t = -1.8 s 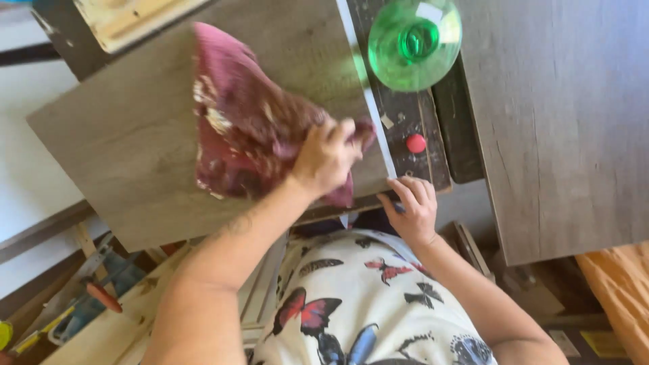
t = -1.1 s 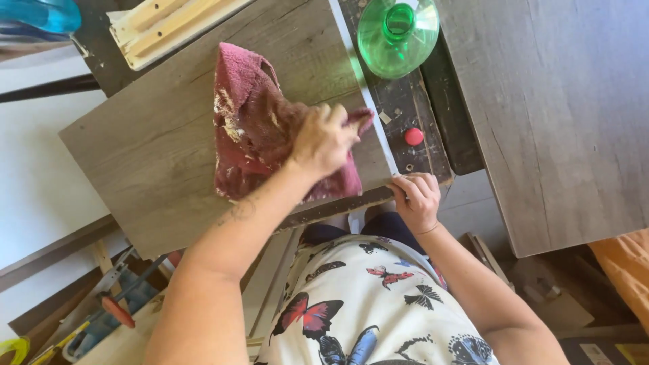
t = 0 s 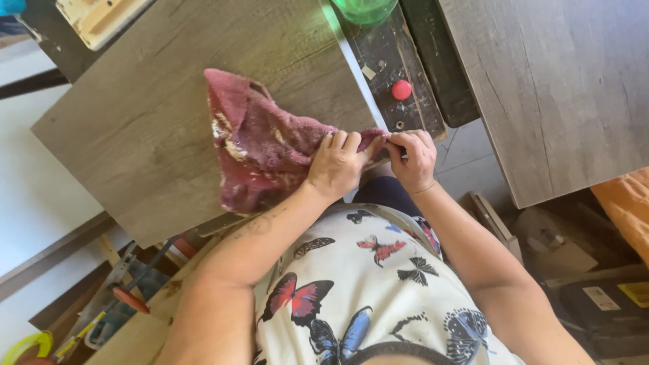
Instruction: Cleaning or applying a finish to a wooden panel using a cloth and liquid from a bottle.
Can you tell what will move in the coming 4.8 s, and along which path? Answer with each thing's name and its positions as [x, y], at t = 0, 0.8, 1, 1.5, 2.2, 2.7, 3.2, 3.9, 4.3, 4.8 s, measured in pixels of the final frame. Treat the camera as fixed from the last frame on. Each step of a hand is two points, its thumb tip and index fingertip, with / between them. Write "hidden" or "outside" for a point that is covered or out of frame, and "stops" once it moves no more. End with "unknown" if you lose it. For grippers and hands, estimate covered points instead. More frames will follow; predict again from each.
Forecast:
stained pink cloth: [269, 142] [129, 226] [138, 223] [127, 231] outside [84, 308] [157, 232] [77, 273] [129, 230] [48, 281]
green plastic bottle: [363, 8] [363, 8] [363, 8] [363, 8] [363, 8] [363, 8] outside [266, 196] [281, 206] [259, 163]
left hand: [363, 159]/[378, 141] [168, 199]/[167, 199] [254, 173]/[257, 160] [191, 201]/[173, 202] [70, 346]/[72, 323] [137, 246]/[144, 253] [197, 167]/[203, 159] [179, 205]/[170, 190] [194, 180]/[199, 176] [141, 198]/[152, 207]
right hand: [384, 139]/[389, 135] [367, 150]/[373, 136] [350, 151]/[360, 128] [315, 158]/[311, 149] [92, 347]/[57, 306] [251, 151]/[258, 133] [329, 20]/outside [260, 227]/[242, 156] [247, 228]/[269, 161] [256, 198]/[256, 127]

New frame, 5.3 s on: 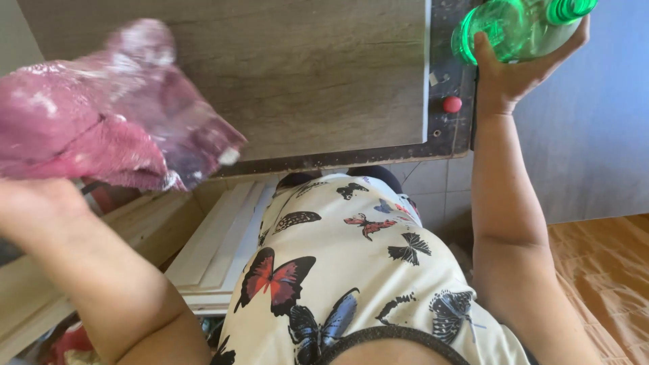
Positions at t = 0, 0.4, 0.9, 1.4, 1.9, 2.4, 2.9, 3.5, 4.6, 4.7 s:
stained pink cloth: [117, 117] [232, 110] [230, 96] [255, 78] [256, 72] [278, 69] [273, 80] [261, 94] [250, 93] [246, 90]
green plastic bottle: [522, 28] [505, 38] [495, 43] stops
left hand: [28, 108]/[18, 94] [310, 142]/[311, 130] [312, 144]/[317, 127] [322, 134]/[328, 115] [330, 136]/[337, 114] [356, 118]/[363, 97] [338, 142]/[348, 125] [328, 159]/[334, 147] [317, 161]/[327, 147] [312, 162]/[321, 148]
right hand: [482, 32]/[582, 9] [467, 48]/[557, 42] [380, 143]/[401, 123] stops

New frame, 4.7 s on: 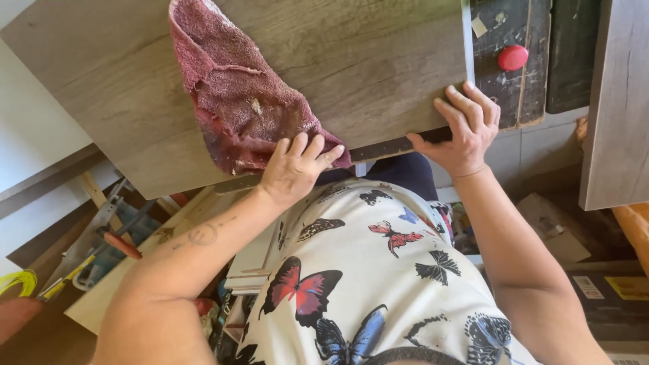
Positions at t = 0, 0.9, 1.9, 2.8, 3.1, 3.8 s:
stained pink cloth: [243, 99] [246, 100] [268, 104] outside outside outside
left hand: [334, 163]/[341, 146] [334, 163]/[340, 146] [380, 103]/[388, 73] outside [440, 12]/outside outside
right hand: [409, 128]/[436, 102] [406, 129]/[436, 101] [410, 135]/[447, 98] [411, 131]/[444, 99] [412, 129]/[445, 94] [414, 131]/[460, 70]

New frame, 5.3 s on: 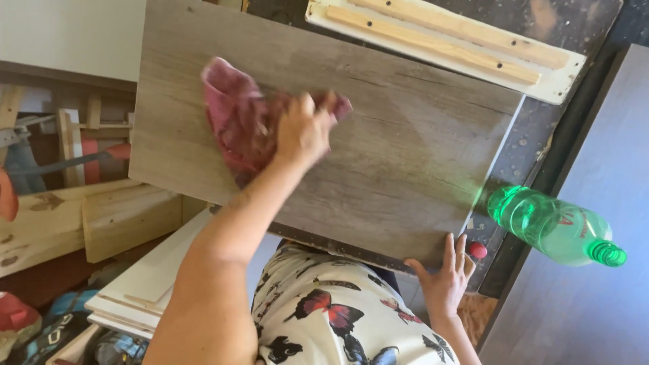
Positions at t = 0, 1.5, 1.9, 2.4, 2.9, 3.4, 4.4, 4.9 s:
stained pink cloth: [253, 124] [284, 138] [304, 128] [297, 138] [236, 122] [291, 172] [375, 277] [576, 319]
left hand: [338, 120]/[340, 95] [373, 156]/[371, 139] [391, 154]/[395, 132] [385, 162]/[388, 140] [320, 108]/[316, 84] [347, 213]/[352, 197] [353, 319]/[369, 302] [229, 150]/[232, 148]
right hand: [408, 261]/[451, 235] [405, 260]/[451, 236] [405, 260]/[450, 234] [404, 259]/[451, 233] [406, 258]/[452, 234] [406, 258]/[451, 234] [355, 301]/[362, 272] [641, 300]/outside

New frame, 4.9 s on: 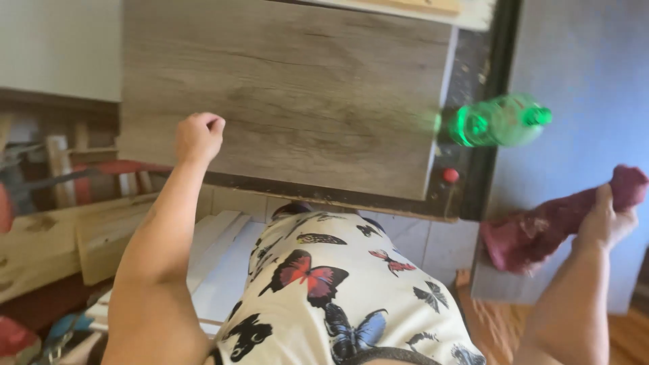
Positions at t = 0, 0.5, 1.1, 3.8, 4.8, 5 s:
stained pink cloth: [558, 223] [511, 210] stops
grey-brown wood-grain panel: [284, 96] [272, 99] [261, 92] [262, 109] [249, 129] [231, 117]
left hand: [216, 121]/[218, 122] [117, 99]/[110, 108] [120, 88]/[134, 106] [117, 51]/[124, 59] unknown
right hand: [602, 183]/[617, 186] [408, 152]/[437, 140] [408, 120]/[446, 122] [437, 142]/[447, 133] [341, 202]/[358, 168] [323, 222]/[334, 190]

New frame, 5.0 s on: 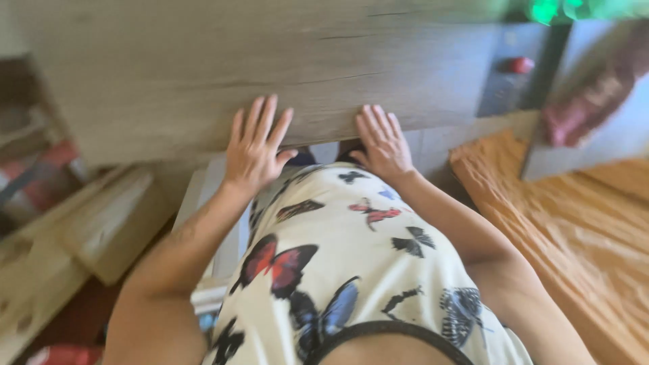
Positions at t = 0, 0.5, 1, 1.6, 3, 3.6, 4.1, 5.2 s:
stained pink cloth: [593, 99] [593, 99] [593, 99] [541, 77] outside [427, 49] outside outside
green plastic bottle: [578, 9] [578, 9] [578, 9] [578, 9] [578, 9] outside [511, 42] outside
grey-brown wood-grain panel: [259, 51] [278, 39] [134, 24] stops
left hand: [292, 144]/[282, 104] [185, 149]/[129, 118] [300, 116]/[289, 89] [406, 111]/[406, 111] [53, 293]/[68, 239] [390, 30]/[393, 23] outside outside
right hand: [351, 155]/[360, 114] [433, 141]/[466, 117] [431, 138]/[465, 112] [544, 60]/[576, 63] [373, 123]/[370, 119] [432, 3]/outside [436, 83]/outside [482, 37]/outside

